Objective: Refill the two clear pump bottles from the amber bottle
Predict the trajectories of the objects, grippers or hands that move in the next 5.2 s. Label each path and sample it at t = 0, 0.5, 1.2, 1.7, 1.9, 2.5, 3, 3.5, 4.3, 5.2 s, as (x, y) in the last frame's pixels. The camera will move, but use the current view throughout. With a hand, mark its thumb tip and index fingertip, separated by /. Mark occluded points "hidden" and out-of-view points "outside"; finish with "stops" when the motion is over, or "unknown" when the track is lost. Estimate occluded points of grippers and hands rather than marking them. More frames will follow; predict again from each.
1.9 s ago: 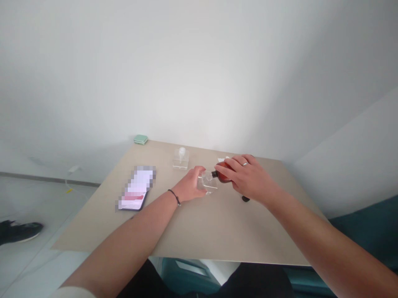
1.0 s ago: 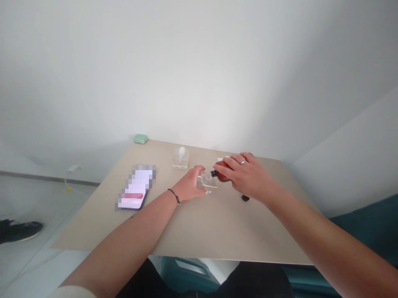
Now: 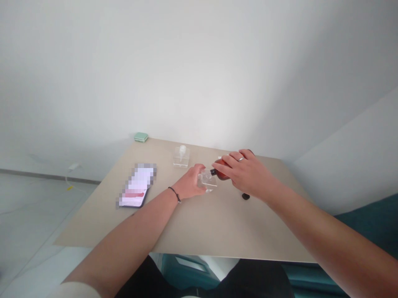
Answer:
amber bottle: (226, 166) (226, 166) (226, 164) (226, 163) (226, 163) stops
right hand: (232, 170)/(216, 166) (229, 169)/(216, 166) (227, 168)/(214, 166) (224, 168)/(215, 167) (221, 168)/(214, 167) (218, 167)/(212, 167) (217, 167)/(209, 166) (216, 168)/(207, 166) (214, 168)/(207, 166) (218, 167)/(209, 166)

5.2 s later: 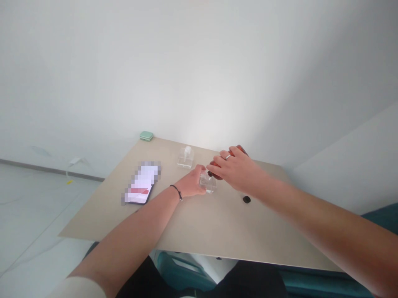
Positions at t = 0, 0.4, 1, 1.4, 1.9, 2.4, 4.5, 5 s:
amber bottle: (229, 163) (226, 173) (236, 155) (220, 157) stops
clear square bottle: (208, 183) (208, 182) (206, 182) (206, 182) (206, 182) (206, 182) hidden (216, 202)
crumpled white tissue: hidden hidden hidden (255, 174) (255, 174) (252, 174) (238, 196) (269, 175)
right hand: (222, 170)/(214, 168) (231, 178)/(219, 168) (232, 159)/(245, 144) (215, 160)/(229, 148) (222, 162)/(236, 148) (245, 172)/(251, 173) (224, 210)/(219, 200) (245, 183)/(243, 176)

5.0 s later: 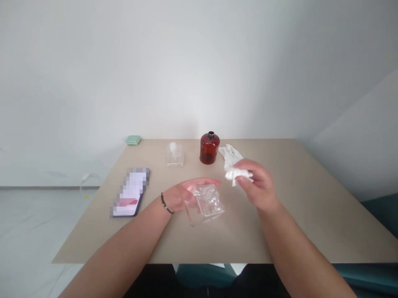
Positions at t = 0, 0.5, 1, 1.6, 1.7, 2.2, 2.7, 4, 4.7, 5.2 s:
clear square bottle: (205, 204) (205, 182) (201, 176) (202, 180) (203, 182) (207, 187) (208, 190) (208, 182) stops
white pump head with tube: (244, 164) (244, 164) (244, 164) (239, 165) (237, 168) (230, 175) (220, 180) (211, 171) stops
crumpled white tissue: (238, 175) (257, 159) stops
left hand: (198, 198)/(216, 185) (204, 190)/(201, 168) (203, 184)/(195, 164) (204, 187)/(201, 164) (206, 189)/(202, 165) (211, 195)/(208, 168) (213, 198)/(211, 171) (212, 192)/(203, 164) (211, 190)/(209, 166) (210, 190)/(209, 167)
right hand: (238, 175)/(235, 167) (255, 161)/(257, 154) (242, 166)/(247, 163) (244, 162)/(244, 161) (242, 164)/(242, 163) (232, 174)/(230, 172) (220, 182)/(216, 167) (211, 176)/(210, 168) stops

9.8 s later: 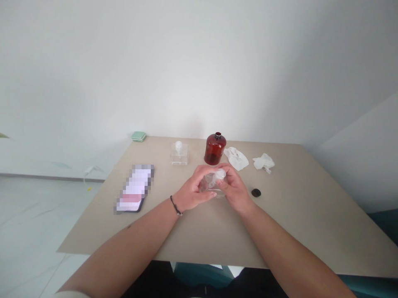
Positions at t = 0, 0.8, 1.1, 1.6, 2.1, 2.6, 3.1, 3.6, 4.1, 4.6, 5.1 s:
clear square bottle: (213, 185) (213, 182) (210, 180) (209, 181) (211, 185) (219, 190) (216, 190) (213, 188) (210, 182) (214, 174) (207, 167)
white pump head with tube: (220, 175) (215, 171) (211, 168) (212, 166) (217, 170) (221, 171) (221, 172) (209, 168) (205, 162) (206, 159) (198, 153)
crumpled white tissue: (264, 162) (264, 162) (263, 161) (230, 168) (223, 175) (226, 178) (226, 182) (224, 176) (220, 177) (223, 167) (220, 167)
left hand: (217, 195)/(219, 171) (214, 190)/(209, 163) (211, 185)/(201, 159) (211, 183)/(199, 159) (211, 185)/(207, 166) (208, 181)/(212, 174) unknown
right hand: (217, 178)/(217, 174) (238, 165)/(233, 153) (264, 161)/(266, 155) (235, 167)/(231, 160) (223, 174)/(214, 169) (225, 169)/(218, 165) (221, 167)/(212, 167) (217, 171)/(206, 172) (214, 173)/(204, 173) (230, 167)/(221, 157) (221, 177)/(219, 160)

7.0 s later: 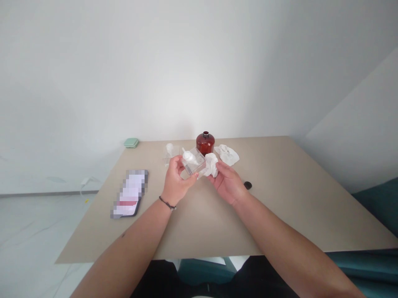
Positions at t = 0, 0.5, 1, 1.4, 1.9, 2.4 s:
clear square bottle: (193, 163) (199, 174) (197, 176) (196, 177) (191, 158) (189, 154)
white pump head with tube: (188, 156) (198, 165) (196, 166) (198, 166) (190, 149) (187, 146)
crumpled white tissue: (211, 165) (239, 157) (255, 154) (252, 155) (249, 156) (248, 157)
left hand: (198, 173)/(185, 158) (199, 182)/(192, 164) (200, 172)/(189, 163) (196, 167)/(192, 168) (184, 146)/(188, 152) (179, 143)/(184, 147)
right hand: (214, 160)/(211, 156) (239, 156)/(243, 149) (255, 152)/(260, 147) (253, 152)/(256, 148) (250, 153)/(253, 148) (249, 154)/(252, 149)

